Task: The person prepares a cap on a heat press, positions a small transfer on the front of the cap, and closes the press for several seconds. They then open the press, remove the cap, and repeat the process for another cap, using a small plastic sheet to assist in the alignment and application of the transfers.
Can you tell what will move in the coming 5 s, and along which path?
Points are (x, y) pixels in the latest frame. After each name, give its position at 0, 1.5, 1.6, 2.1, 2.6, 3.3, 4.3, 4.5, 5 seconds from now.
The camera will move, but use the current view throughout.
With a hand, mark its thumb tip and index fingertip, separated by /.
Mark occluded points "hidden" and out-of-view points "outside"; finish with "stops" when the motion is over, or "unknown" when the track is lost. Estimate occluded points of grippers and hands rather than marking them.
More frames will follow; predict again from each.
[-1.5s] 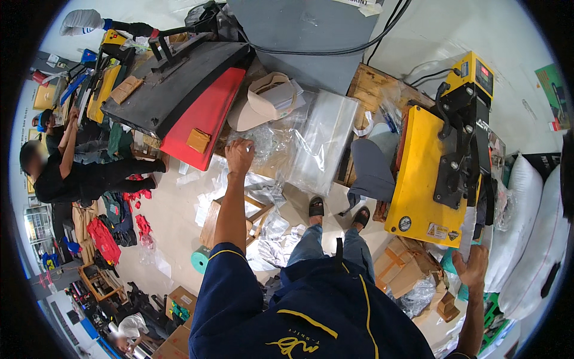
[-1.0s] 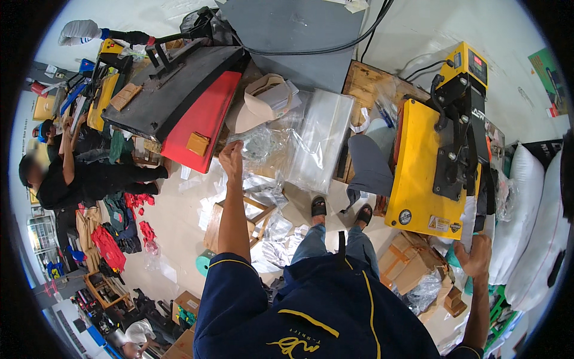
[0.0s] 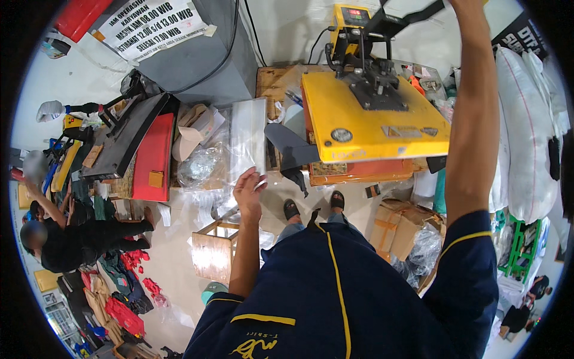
small clear transfer film: (261, 180) (328, 168) (328, 165) (336, 158) (334, 160) (331, 158) stops
left hand: (253, 174)/(254, 169) (320, 168)/(319, 165) (321, 166)/(320, 164) (330, 167)/(313, 147) (336, 170)/(317, 146) stops
right hand: outside (329, 174)/(327, 175) (331, 169)/(329, 171) (346, 155)/(347, 159) (343, 154)/(342, 156) (337, 152)/(337, 148) (334, 154)/(337, 149) (336, 155)/(338, 151) (332, 166)/(335, 153)

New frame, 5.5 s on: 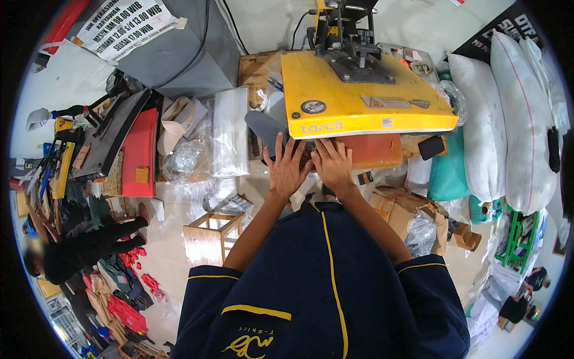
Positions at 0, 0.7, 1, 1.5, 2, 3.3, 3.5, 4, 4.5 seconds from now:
yellow heat press lid with lever handle: (362, 90) (362, 90) (362, 90) (362, 90) (362, 90) (357, 91) (356, 91) (337, 104) (342, 109)
left hand: (311, 162)/(302, 141) (311, 162)/(303, 142) (311, 162)/(302, 142) (311, 162)/(302, 142) (306, 155)/(301, 140) (259, 179)/(247, 185) (255, 179)/(249, 190) (339, 165)/(325, 146) (373, 189)/(376, 153)

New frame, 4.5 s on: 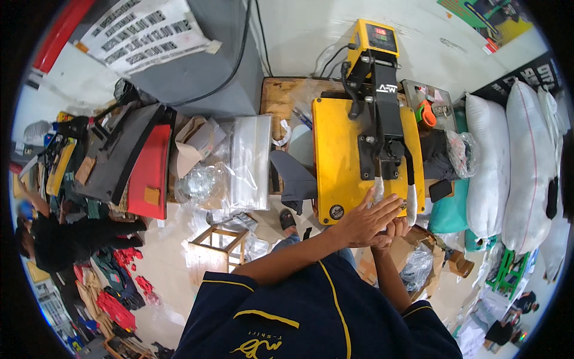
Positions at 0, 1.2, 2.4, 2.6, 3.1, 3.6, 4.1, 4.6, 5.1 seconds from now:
yellow heat press lid with lever handle: (368, 158) (390, 162) (371, 155) (371, 155) (371, 155) (369, 157) (381, 168) (386, 134) (391, 147)
left hand: (391, 242)/(396, 208) (416, 261)/(411, 220) (382, 276)/(375, 239) (364, 283)/(360, 250) (300, 223)/(298, 211) (321, 222)/(303, 222) (296, 225)/(281, 221) (291, 235)/(274, 233) (312, 223)/(306, 204)
right hand: (371, 223)/(387, 219) (398, 235)/(393, 226) (352, 247)/(353, 241) (344, 263)/(343, 256) (365, 230)/(370, 224) (363, 213)/(381, 177) (411, 188)/(416, 168) outside (329, 229)/(330, 210)

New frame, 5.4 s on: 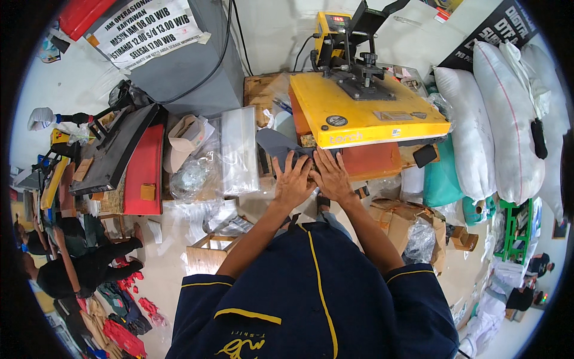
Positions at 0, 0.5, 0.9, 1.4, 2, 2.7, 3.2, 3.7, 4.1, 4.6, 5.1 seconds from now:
yellow heat press lid with lever handle: (366, 106) (366, 106) (366, 106) (366, 106) (366, 106) (366, 106) (359, 115) (345, 122) (346, 130) (334, 123) (332, 112)
small clear transfer film: hidden hidden hidden (320, 154) (347, 158) hidden hidden hidden hidden hidden hidden
left hand: (315, 183)/(309, 161) (318, 182)/(310, 162) (316, 183)/(309, 161) (317, 183)/(310, 161) (302, 180)/(301, 158) (293, 190)/(278, 159) (282, 214)/(270, 198) (414, 159)/(412, 149) (384, 179)/(377, 174) (376, 168)/(377, 158) (371, 158)/(369, 152)
right hand: (314, 169)/(319, 149) (316, 169)/(318, 148) (319, 169)/(321, 148) (319, 159)/(319, 149) (352, 154)/(351, 154) (479, 114)/(468, 83) outside (365, 165)/(371, 150) (349, 172)/(355, 153) (343, 175)/(343, 150) (342, 181)/(335, 160)

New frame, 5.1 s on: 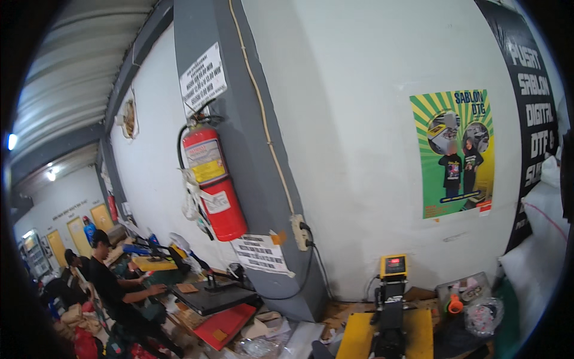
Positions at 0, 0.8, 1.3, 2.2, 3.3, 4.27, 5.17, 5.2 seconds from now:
yellow heat press lid with lever handle: (387, 336) (386, 347) (374, 344) (391, 334) stops
dark gray visor cap: (323, 351) (323, 351) (323, 351) outside hidden hidden hidden hidden
dark gray visor cap: hidden hidden hidden (454, 347) (453, 339) outside outside outside
right hand: outside outside (386, 269)/(405, 261) (466, 329)/(467, 325) (456, 340)/(458, 333) outside outside outside

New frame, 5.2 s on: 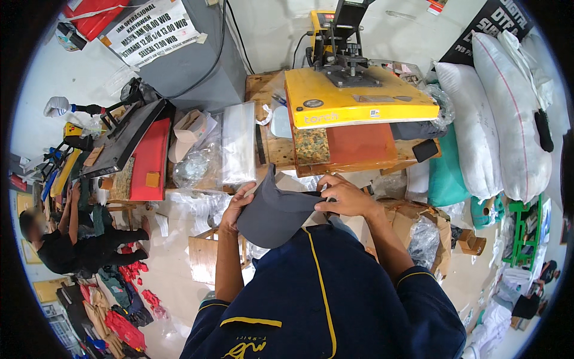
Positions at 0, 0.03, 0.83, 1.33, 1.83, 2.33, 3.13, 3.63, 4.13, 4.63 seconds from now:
dark gray visor cap: (274, 214) (275, 214) (294, 193) (292, 180) (283, 174) (292, 161) (296, 153) (297, 156) (289, 149) (285, 149)
left hand: (254, 195)/(256, 183) (256, 197)/(258, 185) (295, 190)/(291, 187) (285, 173)/(276, 174) (276, 172)/(270, 168) (285, 154)/(282, 152) (283, 142)/(287, 132) (283, 146)/(286, 137) (285, 142)/(285, 139) (279, 144)/(283, 139)
right hand: (316, 211)/(323, 203) (316, 210)/(322, 203) (323, 181)/(326, 186) (323, 172)/(324, 173) (312, 187)/(313, 191) (319, 174)/(320, 174) (321, 163)/(327, 150) (320, 170)/(320, 159) (322, 161)/(324, 159) (321, 157)/(324, 155)

